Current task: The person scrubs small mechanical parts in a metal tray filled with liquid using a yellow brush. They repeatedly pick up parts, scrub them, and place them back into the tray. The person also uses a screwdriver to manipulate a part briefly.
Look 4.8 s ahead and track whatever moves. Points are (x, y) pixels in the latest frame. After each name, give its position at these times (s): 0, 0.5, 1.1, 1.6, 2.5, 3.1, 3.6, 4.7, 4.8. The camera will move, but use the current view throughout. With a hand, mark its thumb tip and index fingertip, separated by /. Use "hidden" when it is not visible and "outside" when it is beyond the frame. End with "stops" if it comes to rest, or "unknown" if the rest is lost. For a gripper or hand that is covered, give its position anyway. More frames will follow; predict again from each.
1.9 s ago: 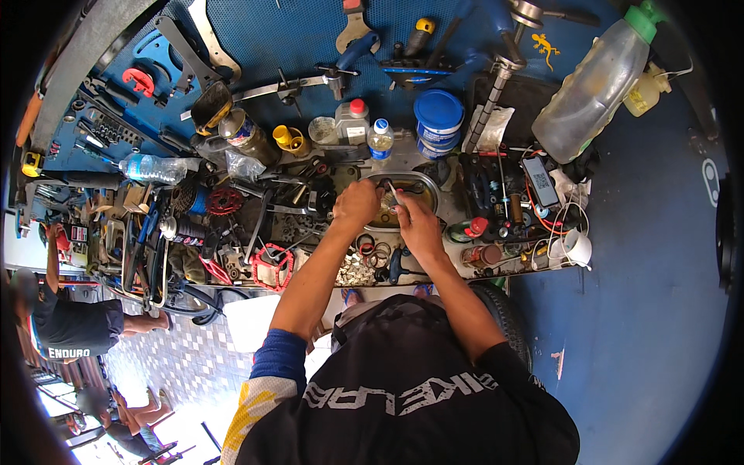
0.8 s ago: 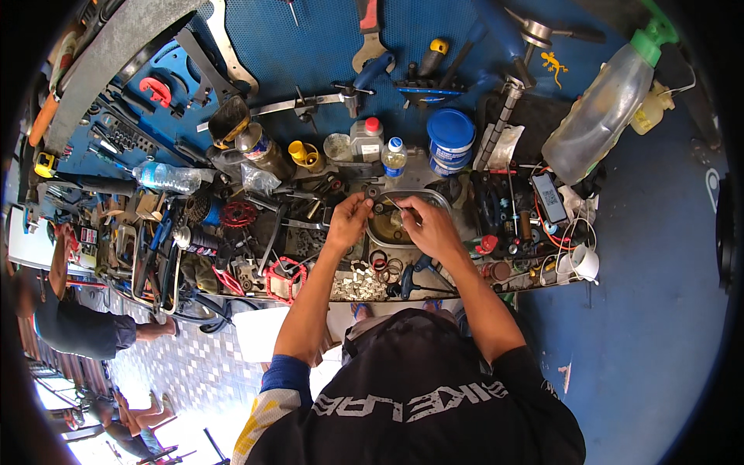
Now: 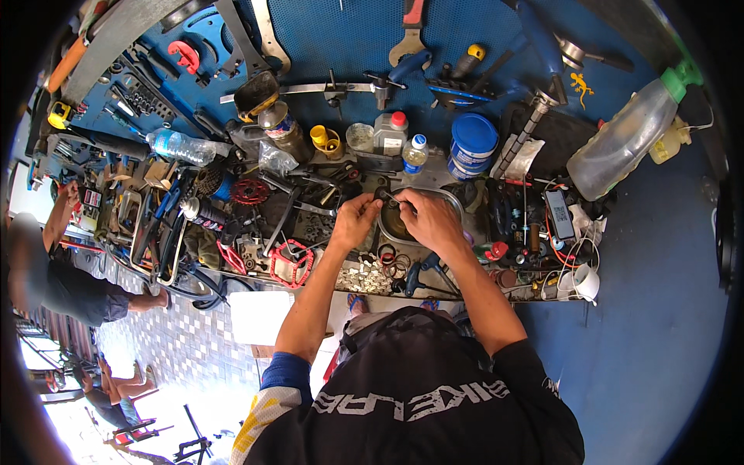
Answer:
small yellow-handled pick screwdriver: (395, 201) (393, 201) (397, 199) (406, 201) (422, 205) (416, 210) (426, 212) stops
long black linkage arm with bearings: (379, 199) (377, 201) (382, 203) (388, 198) (395, 210) (399, 211) (387, 216) (397, 229) (395, 222)
left hand: (380, 202)/(378, 206) (377, 202)/(376, 204) (380, 203)/(376, 197) (387, 200)/(384, 196) (401, 206)/(400, 220) (403, 208)/(403, 221) (389, 209)/(391, 196) (397, 229)/(402, 232) (400, 225)/(403, 228)
right hand: (404, 208)/(402, 200) (402, 207)/(400, 198) (407, 205)/(405, 198) (405, 210)/(404, 201) (420, 217)/(424, 203) (416, 219)/(419, 204) (432, 225)/(431, 208) (415, 215)/(414, 205) (416, 214)/(417, 202)

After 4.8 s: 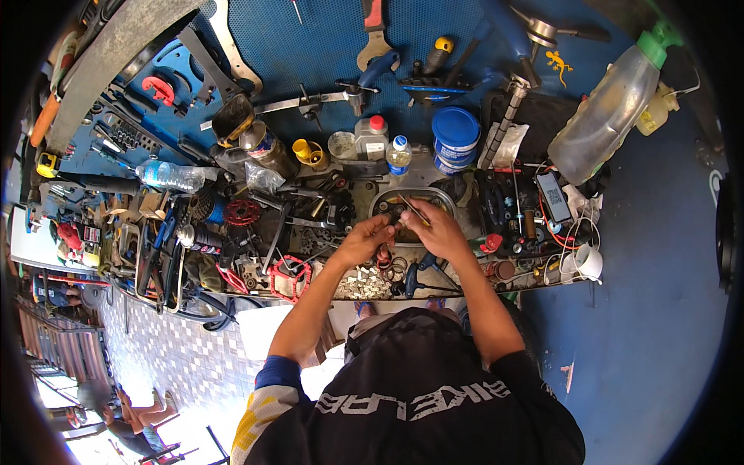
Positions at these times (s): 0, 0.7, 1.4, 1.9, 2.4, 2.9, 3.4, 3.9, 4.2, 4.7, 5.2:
left hand: (392, 228)/(396, 230) (383, 218)/(381, 225) (382, 218)/(379, 218) (389, 225)/(384, 218) (388, 226)/(390, 239) (391, 219)/(392, 229) (396, 221)/(398, 230) (388, 220)/(386, 223) (391, 220)/(385, 214) stops
right hand: (405, 215)/(406, 203) (405, 219)/(404, 209) (404, 217)/(402, 210) (409, 225)/(406, 218) (405, 233)/(404, 225) (416, 224)/(417, 213) (414, 218)/(415, 205) (427, 225)/(425, 214) (423, 219)/(420, 211) (415, 219)/(412, 209) (414, 218)/(413, 211)

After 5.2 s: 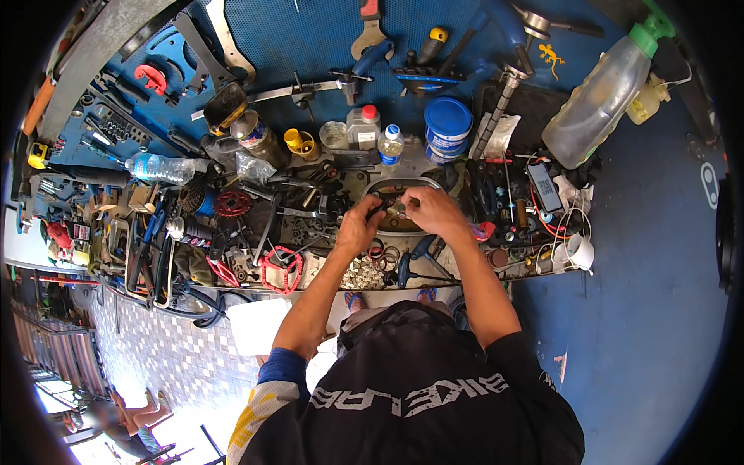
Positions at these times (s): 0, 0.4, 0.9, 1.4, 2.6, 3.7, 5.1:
small yellow-handled pick screwdriver: (402, 202) (401, 208) (402, 208) (409, 211) (422, 227) (429, 217) (434, 234)
long black linkage arm with bearings: (379, 207) (379, 207) (385, 205) (386, 203) (389, 194) (389, 197) (393, 202)
yellow paintbrush: (419, 213) (419, 213) (419, 213) (419, 213) (419, 213) (414, 217) (434, 208)
left hand: (381, 212)/(376, 201) (382, 213)/(376, 207) (389, 211)/(384, 209) (388, 209)/(384, 208) (387, 199)/(388, 185) (379, 210)/(387, 194) (327, 180)/(314, 163)
right hand: (406, 207)/(404, 201) (403, 212)/(400, 203) (401, 215)/(401, 203) (405, 211)/(404, 197) (425, 235)/(428, 226) (422, 230)/(422, 225) (427, 237)/(435, 225)

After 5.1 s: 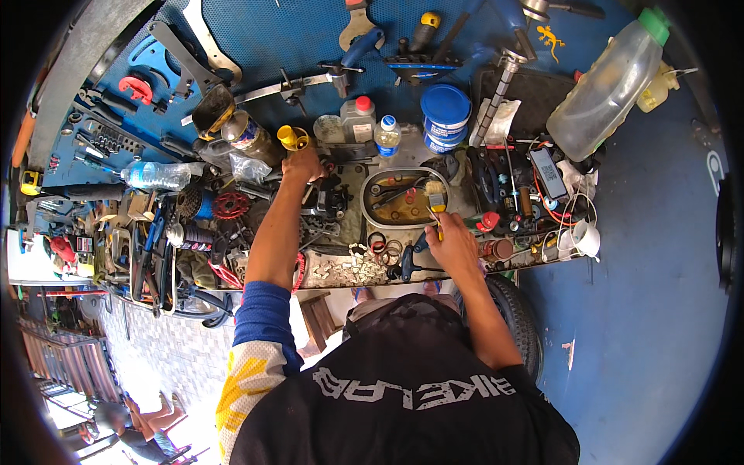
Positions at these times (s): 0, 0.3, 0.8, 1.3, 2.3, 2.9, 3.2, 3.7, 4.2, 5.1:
small yellow-handled pick screwdriver: (437, 226) (432, 229) (436, 224) (395, 235) (398, 215) (392, 219) (411, 201) (422, 203) (436, 215) (424, 222)
short black link with round bearing: hidden (314, 152) (335, 146) (348, 232) (377, 236) (384, 233) (375, 227) (374, 221) (373, 214) (360, 209)
left hand: (325, 174)/(311, 157) (324, 163)/(310, 143) (344, 164)/(329, 143) (351, 243)/(343, 223) (384, 231)/(385, 230) (381, 228)/(387, 229) (369, 222)/(377, 222) (368, 219)/(375, 217) (376, 227)/(375, 217) (364, 211)/(360, 201)
right hand: (430, 228)/(437, 215) (425, 234)/(430, 221) (419, 227)/(426, 216) (397, 243)/(400, 238) (397, 223)/(405, 213) (395, 225)/(401, 219) (408, 210)/(416, 208) (409, 205)/(421, 197) (422, 212)/(430, 200) (430, 236)/(430, 216)

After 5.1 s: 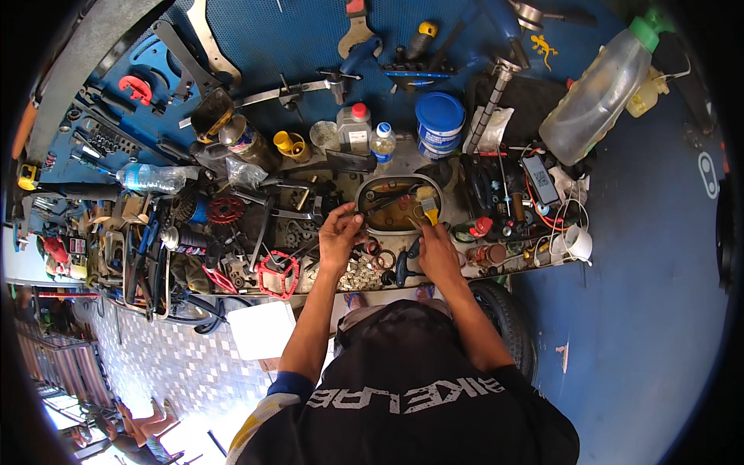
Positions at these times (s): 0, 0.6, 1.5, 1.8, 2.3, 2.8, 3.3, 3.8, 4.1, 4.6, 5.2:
short black link with round bearing: (355, 215) (354, 217) (353, 223) (342, 218) (341, 209) (325, 183) (338, 181) (352, 180) stops
large black and yellow flathead screwdriver: (421, 41) (421, 41) hidden hidden hidden (434, 111) (415, 241) (396, 233) (395, 230) (391, 228) (384, 228)
left hand: (358, 217)/(354, 206) (362, 224)/(357, 205) (350, 225)/(350, 211) (331, 219)/(340, 203) (329, 208)/(339, 192) (298, 181)/(328, 166) (319, 175)/(344, 166) (338, 171)/(360, 169) stops
right hand: (424, 241)/(424, 222) (419, 217)/(428, 193) (409, 25)/(450, 3) (397, 19)/outside outside (438, 154)/(448, 118) (410, 254)/(414, 238) (394, 247)/(404, 223) (392, 244)/(403, 219) (389, 242)/(399, 216) (381, 241)/(393, 218)

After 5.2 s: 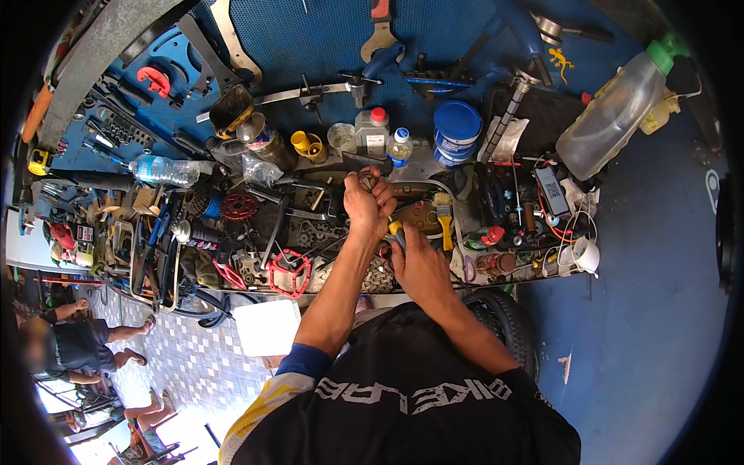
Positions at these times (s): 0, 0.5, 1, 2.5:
short black link with round bearing: (367, 181) (371, 184) (367, 182) (370, 217)
large black and yellow flathead screwdriver: (398, 232) (402, 237) (423, 269) (444, 60)
left hand: (356, 171)/(375, 176) (359, 173)/(380, 177) (361, 171)/(378, 179) (378, 217)/(372, 206)
right hand: (395, 246)/(407, 223) (393, 250)/(394, 235) (422, 280)/(425, 264) (448, 54)/(457, 27)

